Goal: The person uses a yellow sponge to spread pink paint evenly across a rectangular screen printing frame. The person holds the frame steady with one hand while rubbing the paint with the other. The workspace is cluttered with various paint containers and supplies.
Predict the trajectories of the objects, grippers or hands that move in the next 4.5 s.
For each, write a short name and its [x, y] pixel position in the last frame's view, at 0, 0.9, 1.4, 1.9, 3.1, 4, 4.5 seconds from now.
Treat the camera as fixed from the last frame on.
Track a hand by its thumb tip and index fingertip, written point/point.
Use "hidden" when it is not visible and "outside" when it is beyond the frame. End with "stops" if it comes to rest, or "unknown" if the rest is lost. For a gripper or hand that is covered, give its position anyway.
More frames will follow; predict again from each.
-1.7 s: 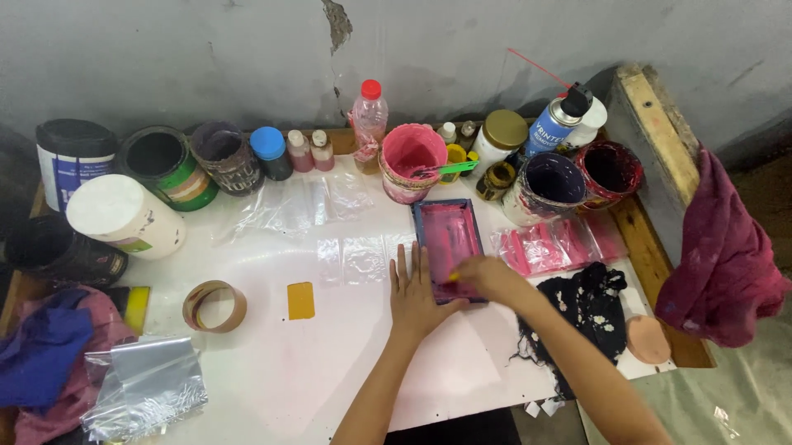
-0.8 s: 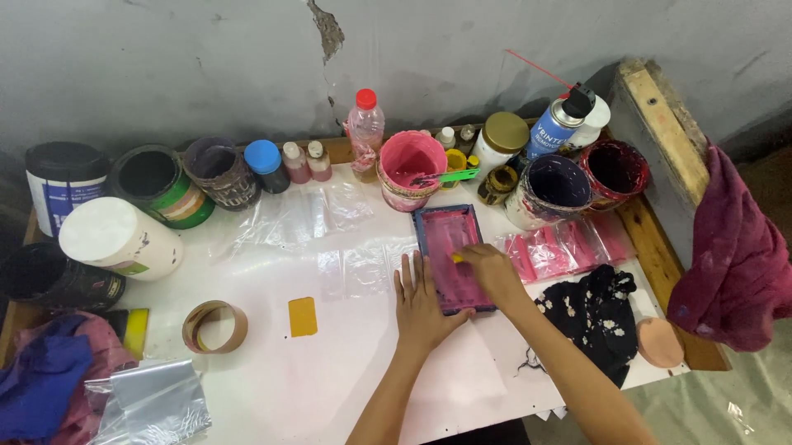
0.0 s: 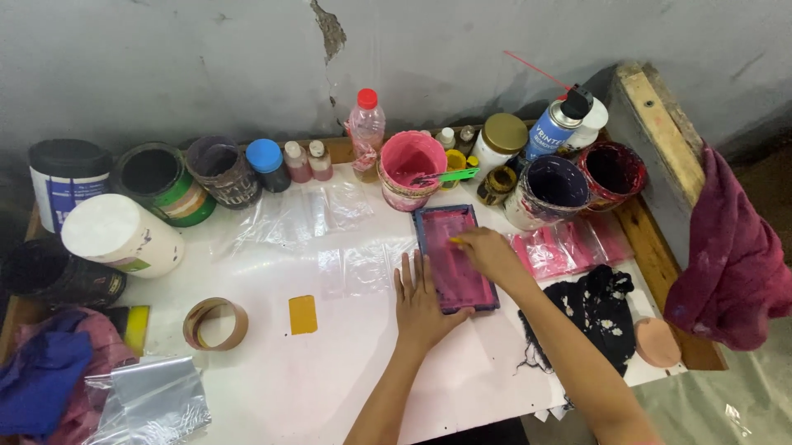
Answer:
small yellow sponge: [455, 240] [456, 292] [447, 228] [456, 265] [442, 267] [437, 244] [447, 236]
right hand: [459, 246]/[454, 243] [466, 291]/[456, 291] [458, 230]/[448, 228] [469, 271]/[457, 266] [444, 273]/[450, 272] [443, 252]/[441, 243] [446, 243]/[445, 239]

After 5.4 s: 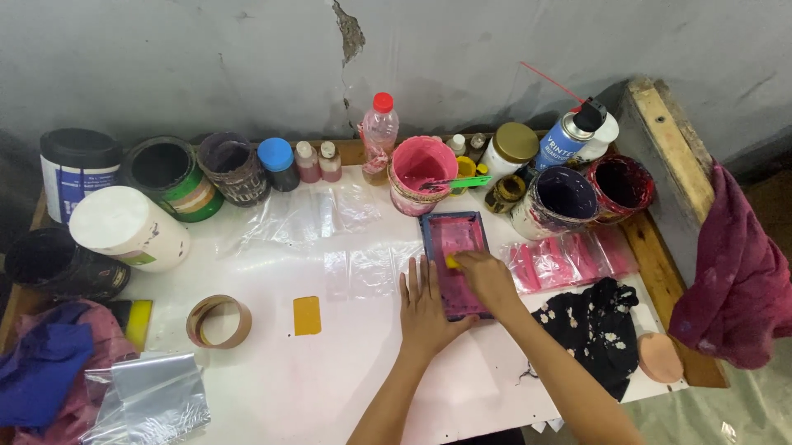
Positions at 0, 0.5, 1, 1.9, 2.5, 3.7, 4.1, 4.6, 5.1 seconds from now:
small yellow sponge: [452, 262] [462, 300] [443, 228] [450, 276] [466, 242] [472, 308] [475, 265] [470, 251] [458, 248]
right hand: [461, 266]/[452, 262] [472, 303]/[464, 299] [448, 230]/[443, 229] [460, 276]/[451, 275] [469, 243]/[460, 243] [484, 308]/[473, 306] [470, 275]/[474, 273] [463, 260]/[469, 262] [458, 255]/[459, 253]

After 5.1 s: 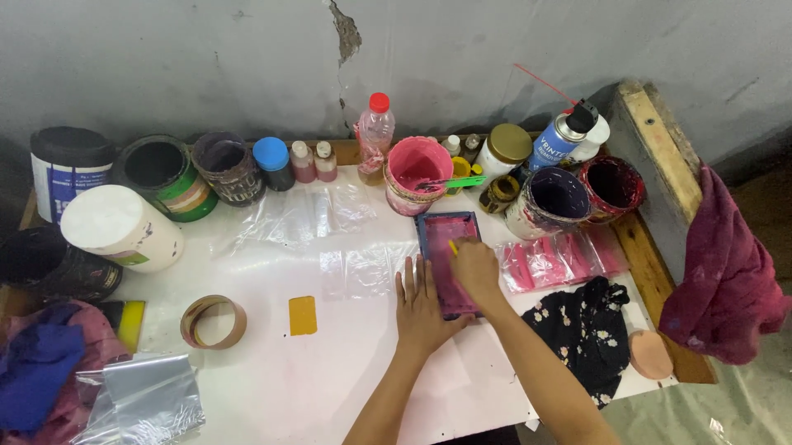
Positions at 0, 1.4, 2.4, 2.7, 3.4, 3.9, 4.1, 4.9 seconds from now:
small yellow sponge: [453, 247] [449, 259] [455, 234] [456, 246] [467, 301] [465, 298] [466, 294] [440, 245]
left hand: [475, 320]/[428, 261] [477, 318]/[430, 261] [474, 320]/[430, 261] [474, 321]/[429, 262] [476, 317]/[432, 262] [436, 262]/[424, 236] stops
right hand: [453, 254]/[454, 253] [455, 261]/[449, 261] [458, 237]/[453, 237] [462, 243]/[456, 247] [478, 300]/[468, 300] [476, 297]/[469, 300] [470, 297]/[466, 297] [440, 251]/[445, 250]

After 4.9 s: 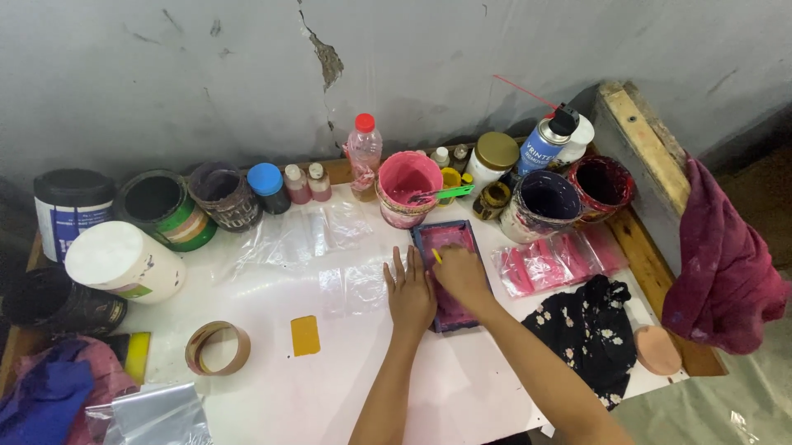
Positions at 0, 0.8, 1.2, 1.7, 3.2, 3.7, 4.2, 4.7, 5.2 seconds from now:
small yellow sponge: [437, 256] [451, 242] [443, 255] [446, 275] [455, 306] [453, 245] [438, 245] [451, 292] [452, 256]
right hand: [437, 262]/[442, 260] [447, 246]/[449, 244] [451, 261]/[444, 254] [454, 282]/[449, 275] [466, 315]/[459, 307] [457, 246]/[450, 244] [440, 249]/[436, 242] [464, 292]/[452, 291] [461, 261]/[450, 259]

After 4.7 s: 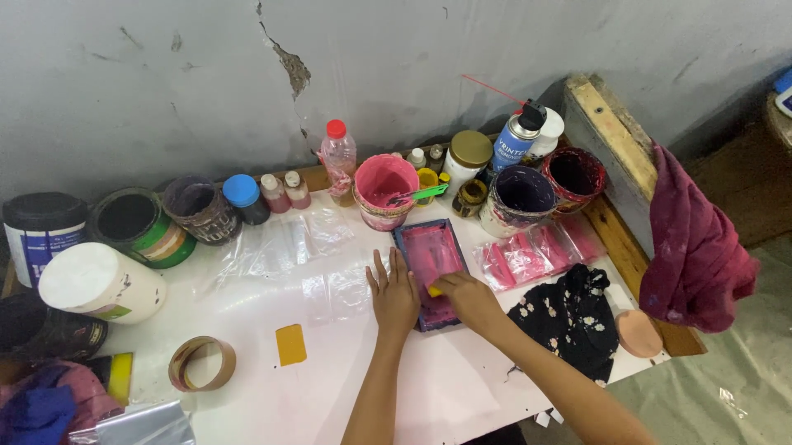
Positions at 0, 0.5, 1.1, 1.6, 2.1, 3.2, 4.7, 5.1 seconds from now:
small yellow sponge: [434, 290] [433, 255] [425, 253] [441, 300] [426, 238] [450, 304] [428, 255] [426, 245]
right hand: [447, 290]/[435, 289] [442, 260]/[431, 258] [432, 251]/[423, 252] [452, 297]/[440, 298] [433, 237]/[424, 238] [461, 308]/[451, 305] [424, 259]/[431, 260] [423, 248]/[428, 250]

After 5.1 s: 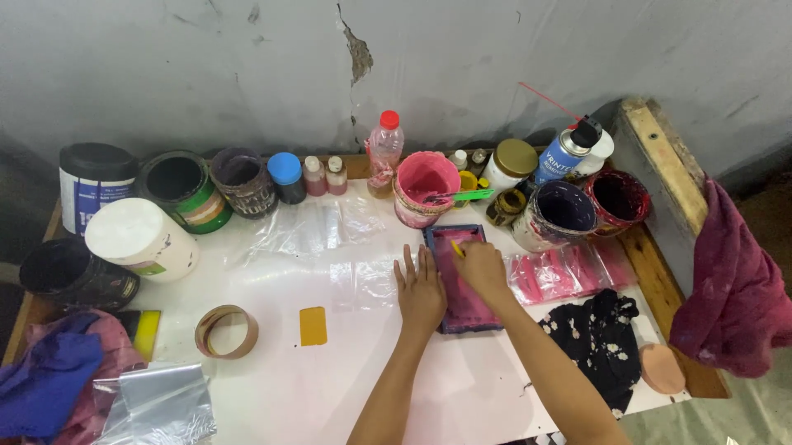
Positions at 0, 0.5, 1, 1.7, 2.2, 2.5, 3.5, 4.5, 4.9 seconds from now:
small yellow sponge: [457, 248] [454, 235] [457, 263] [465, 309] [458, 247] [461, 261] [489, 294] [473, 268] [459, 267]
right hand: [453, 251]/[457, 254] [460, 238]/[454, 237] [464, 264]/[454, 260] [473, 311]/[462, 308] [470, 248]/[455, 246] [475, 267]/[461, 262] [488, 309]/[484, 301] [463, 276]/[471, 281] [457, 276]/[460, 276]

